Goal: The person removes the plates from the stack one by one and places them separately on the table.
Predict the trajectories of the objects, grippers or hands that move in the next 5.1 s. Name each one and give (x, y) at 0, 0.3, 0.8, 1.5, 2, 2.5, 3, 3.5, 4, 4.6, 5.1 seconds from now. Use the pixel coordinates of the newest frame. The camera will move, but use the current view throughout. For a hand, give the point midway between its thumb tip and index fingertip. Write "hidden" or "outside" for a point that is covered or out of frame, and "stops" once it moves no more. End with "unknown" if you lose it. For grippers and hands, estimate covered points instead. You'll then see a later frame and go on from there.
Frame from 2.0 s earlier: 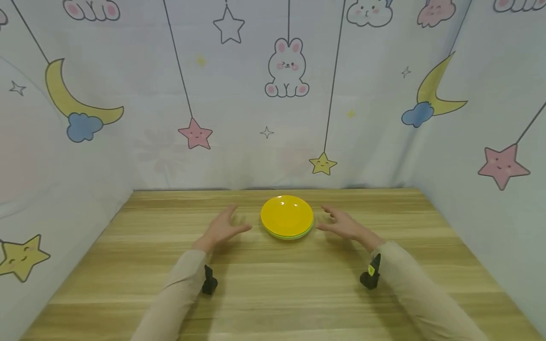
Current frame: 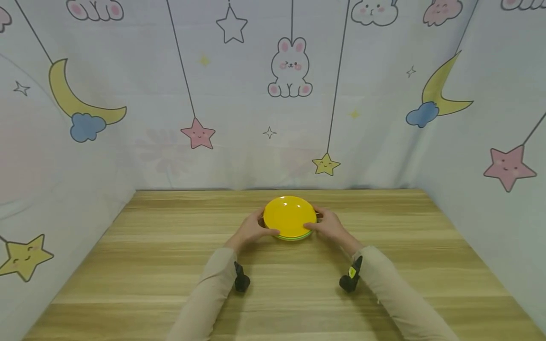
yellow plastic plate: (290, 217) (291, 216) (293, 215) (294, 215) (296, 215) (304, 211) (316, 208) (329, 205) (340, 209) (347, 214) (348, 217)
right hand: (302, 214) (304, 214) (306, 212) (309, 210) (312, 208) (321, 207) (333, 207) (347, 207) (356, 212) (362, 219) (363, 222)

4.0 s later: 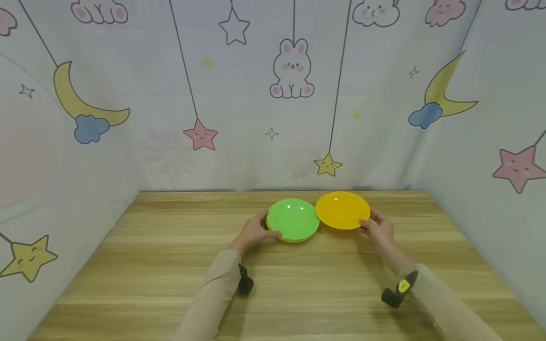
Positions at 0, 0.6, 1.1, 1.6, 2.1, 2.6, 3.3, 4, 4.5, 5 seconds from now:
yellow plastic plate: (343, 210) (349, 215) (350, 218) stops
right hand: (359, 213) (365, 220) (366, 223) (364, 229) (366, 230) (365, 222) (326, 218) (311, 215) stops

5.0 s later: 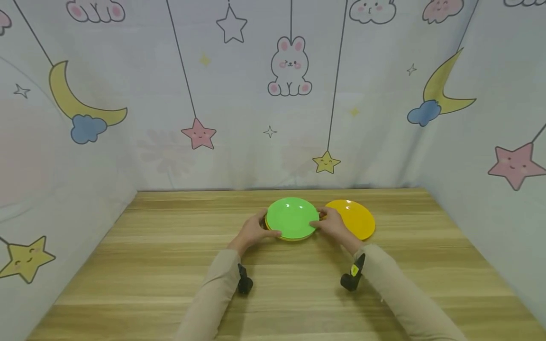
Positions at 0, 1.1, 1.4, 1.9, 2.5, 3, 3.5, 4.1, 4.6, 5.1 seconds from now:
green plastic plate: (293, 218) (295, 216) (297, 214) (310, 206) (333, 201) (343, 202) (351, 201) (366, 199) (382, 200) (393, 207)
right hand: (307, 215) (310, 211) (313, 209) (327, 205) (349, 205) (358, 204) (365, 206) (381, 205) (395, 208) (408, 216)

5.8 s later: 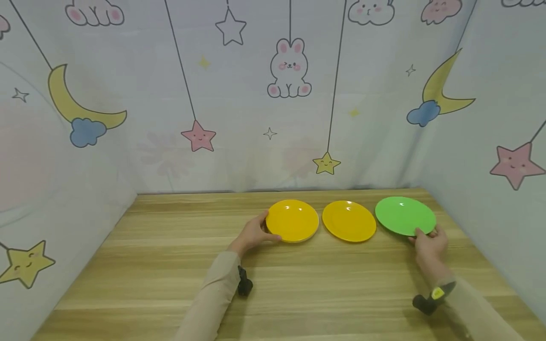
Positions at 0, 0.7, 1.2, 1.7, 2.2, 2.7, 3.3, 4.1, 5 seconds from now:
right hand: (419, 227) (421, 231) (422, 234) (422, 236) (426, 229) (402, 208) (363, 203) (323, 213) (309, 219)

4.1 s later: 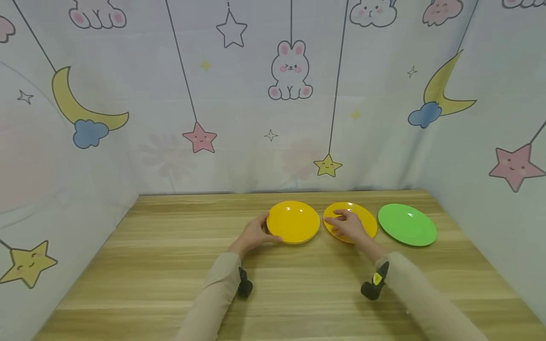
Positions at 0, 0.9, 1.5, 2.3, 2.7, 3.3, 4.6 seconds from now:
yellow plastic plate: (293, 222) (293, 222) (293, 221) (294, 221) (296, 222) (300, 221) (321, 217)
right hand: (324, 214) (310, 220) (307, 220) (310, 220) (312, 219) (316, 217) (341, 217)

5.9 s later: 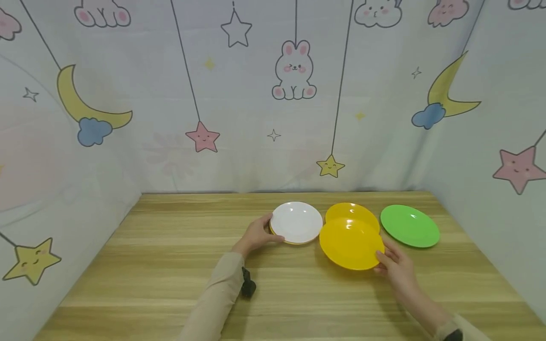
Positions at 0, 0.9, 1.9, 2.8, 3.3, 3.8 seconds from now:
yellow plastic plate: (352, 243) (367, 268) (371, 277) stops
right hand: (374, 243) (389, 268) (396, 278) (397, 278) (398, 278) (395, 264)

